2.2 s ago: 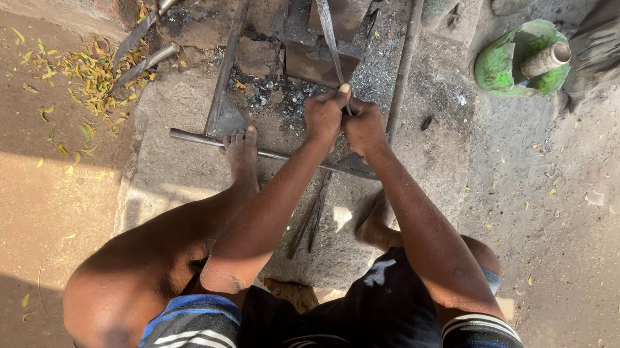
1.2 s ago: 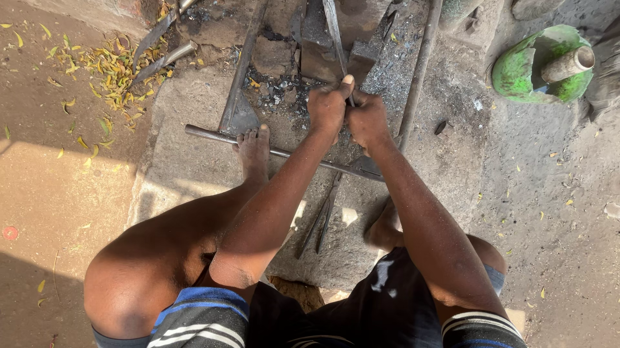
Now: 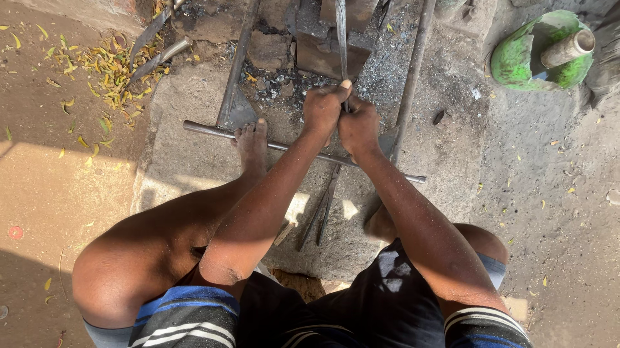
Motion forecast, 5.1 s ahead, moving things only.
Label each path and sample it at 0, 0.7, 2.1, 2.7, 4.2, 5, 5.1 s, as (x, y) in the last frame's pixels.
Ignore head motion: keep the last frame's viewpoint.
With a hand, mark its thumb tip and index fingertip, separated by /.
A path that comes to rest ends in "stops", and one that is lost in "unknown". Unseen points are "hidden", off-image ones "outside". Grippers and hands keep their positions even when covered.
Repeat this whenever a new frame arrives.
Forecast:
left hand: (347, 86)/(350, 98) (349, 94)/(351, 98) (357, 79)/(360, 88) stops
right hand: (340, 109)/(336, 111) (340, 113)/(337, 103) (350, 105)/(346, 99) stops

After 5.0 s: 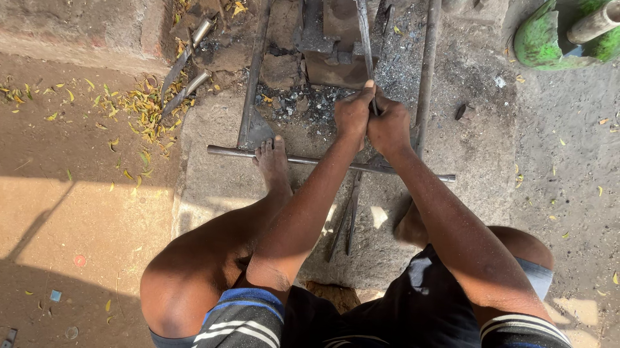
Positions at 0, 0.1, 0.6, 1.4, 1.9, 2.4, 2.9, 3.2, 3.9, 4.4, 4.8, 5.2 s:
long metal tongs: (369, 64) (369, 65) (364, 59) (359, 60) (356, 64) (355, 69) (354, 68) (347, 65) (348, 66) (351, 67) (354, 71) (355, 73)
flat grey metal workpiece: hidden outside hidden hidden hidden (335, 2) outside outside (331, 1) outside (345, 0) (348, 1)
left hand: (370, 85)/(378, 96) (371, 85)/(378, 95) (373, 77)/(375, 93) (365, 77)/(375, 86) (364, 85)/(372, 96) (364, 89)/(372, 105) (365, 88)/(372, 105) (360, 81)/(364, 106) (357, 85)/(363, 105) (359, 87)/(365, 100) (360, 91)/(366, 103) (362, 94)/(368, 106)
right hand: (369, 108)/(368, 113) (368, 109)/(367, 108) (367, 102)/(364, 96) (364, 102)/(358, 91) (365, 111)/(357, 108) (366, 118)/(359, 118) (365, 115)/(358, 114) (367, 113)/(355, 98) (359, 116)/(349, 102) (358, 118)/(350, 112) (361, 122)/(352, 106) (359, 122)/(353, 101)

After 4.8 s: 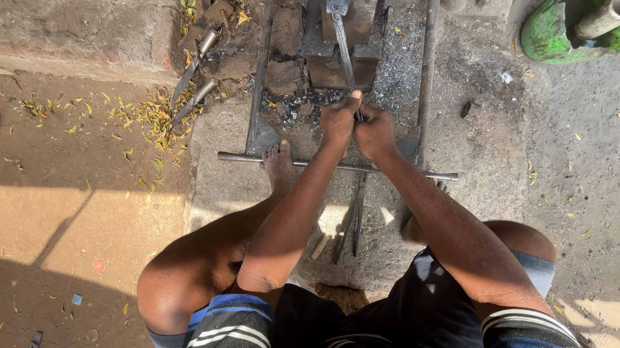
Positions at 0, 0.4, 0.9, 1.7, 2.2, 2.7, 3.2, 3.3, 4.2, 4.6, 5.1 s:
long metal tongs: (349, 74) (350, 77) (354, 77) (365, 76) (372, 77) (379, 75) (359, 75) (357, 73) (343, 67) (342, 64) (344, 62)
flat grey metal workpiece: (337, 6) (340, 7) (346, 7) (362, 8) (369, 6) (378, 10) (345, 9) (344, 7) (321, 7) hidden hidden
left hand: (356, 95)/(362, 106) (357, 97)/(364, 109) (360, 98)/(367, 107) (369, 98)/(374, 111) (374, 101)/(380, 107) (381, 95)/(386, 102) (368, 95)/(375, 107) (365, 94)/(370, 102) (354, 84)/(360, 105) (352, 82)/(359, 95) (353, 82)/(357, 104)
right hand: (357, 125)/(348, 109) (356, 125)/(349, 104) (357, 123)/(349, 115) (363, 123)/(357, 116) (371, 123)/(367, 106) (376, 119)/(373, 106) (366, 121)/(357, 116) (365, 119)/(356, 112) (356, 117)/(348, 109) stops

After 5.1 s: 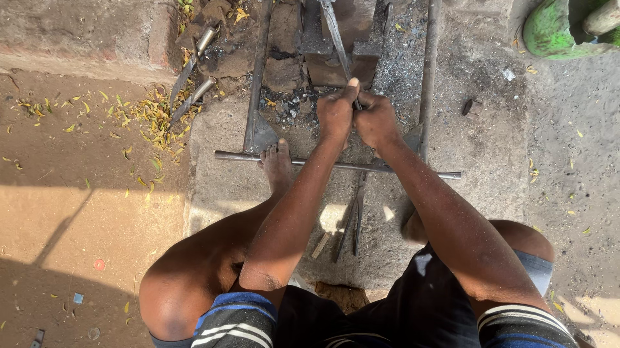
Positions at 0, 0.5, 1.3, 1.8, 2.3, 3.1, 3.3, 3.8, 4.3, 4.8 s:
long metal tongs: (345, 63) (359, 61) (368, 67) (371, 71) (371, 72) (373, 72) (371, 69) (368, 80) (377, 68) (385, 73)
flat grey metal workpiece: hidden hidden hidden (362, 2) hidden hidden hidden (350, 5) hidden hidden
left hand: (354, 83)/(358, 105) (366, 78)/(369, 94) (374, 84)/(378, 86) (378, 91)/(380, 94) (380, 94)/(385, 101) (381, 92)/(384, 97) (380, 91)/(385, 95) (380, 105)/(382, 109) (386, 92)/(387, 96) (393, 96)/(392, 98)
right hand: (355, 115)/(346, 110) (362, 109)/(358, 97) (370, 121)/(364, 125) (370, 121)/(381, 90) (368, 114)/(369, 106) (369, 110)/(371, 106) (369, 106)/(369, 103) (368, 122)/(373, 116) (375, 109)/(377, 98) (381, 109)/(384, 101)

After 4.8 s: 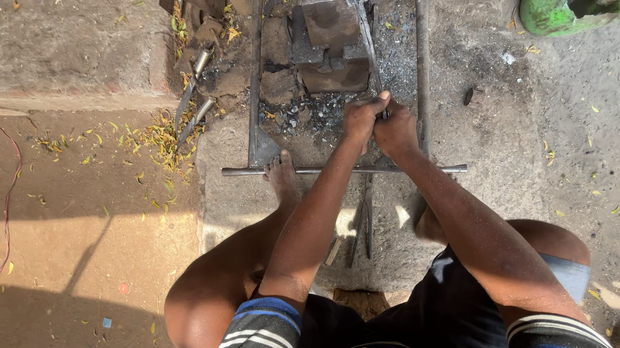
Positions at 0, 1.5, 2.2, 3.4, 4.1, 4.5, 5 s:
long metal tongs: (376, 74) (388, 74) (395, 71) (390, 72) (396, 74) (394, 75) (382, 79)
flat grey metal workpiece: hidden (368, 1) hidden hidden hidden hidden (349, 10)
left hand: (387, 96)/(387, 97) (397, 95)/(399, 100) (402, 94)/(405, 100) (400, 92)/(404, 100) (406, 96)/(409, 102) (405, 97)/(410, 103) (399, 99)/(402, 106)
right hand: (375, 111)/(378, 102) (385, 113)/(388, 104) (393, 113)/(398, 106) (393, 114)/(397, 104) (397, 113)/(399, 101) (396, 116)/(401, 110) (390, 121)/(391, 112)

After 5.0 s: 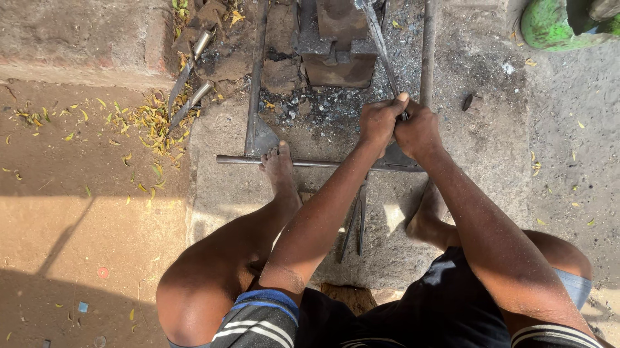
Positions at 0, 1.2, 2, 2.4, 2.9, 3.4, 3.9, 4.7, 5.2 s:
long metal tongs: (390, 75) (368, 77) (362, 72) (368, 70) (374, 60) (382, 63) (366, 61) (371, 75) (362, 66)
flat grey metal workpiece: (363, 3) (330, 2) (324, 5) hidden hidden hidden hidden hidden hidden
left hand: (406, 97)/(407, 104) (386, 99)/(388, 106) (380, 93)/(383, 104) (382, 93)/(385, 99) (387, 79)/(390, 91) (391, 82)/(395, 91) (379, 80)/(381, 88) (386, 96)/(388, 104) (375, 87)/(378, 94)
right hand: (396, 118)/(396, 109) (381, 119)/(378, 112) (377, 117)/(373, 111) (376, 114)/(375, 109) (377, 102)/(378, 92) (384, 105)/(383, 100) (371, 102)/(371, 98) (378, 116)/(375, 109) (371, 106)/(370, 108)

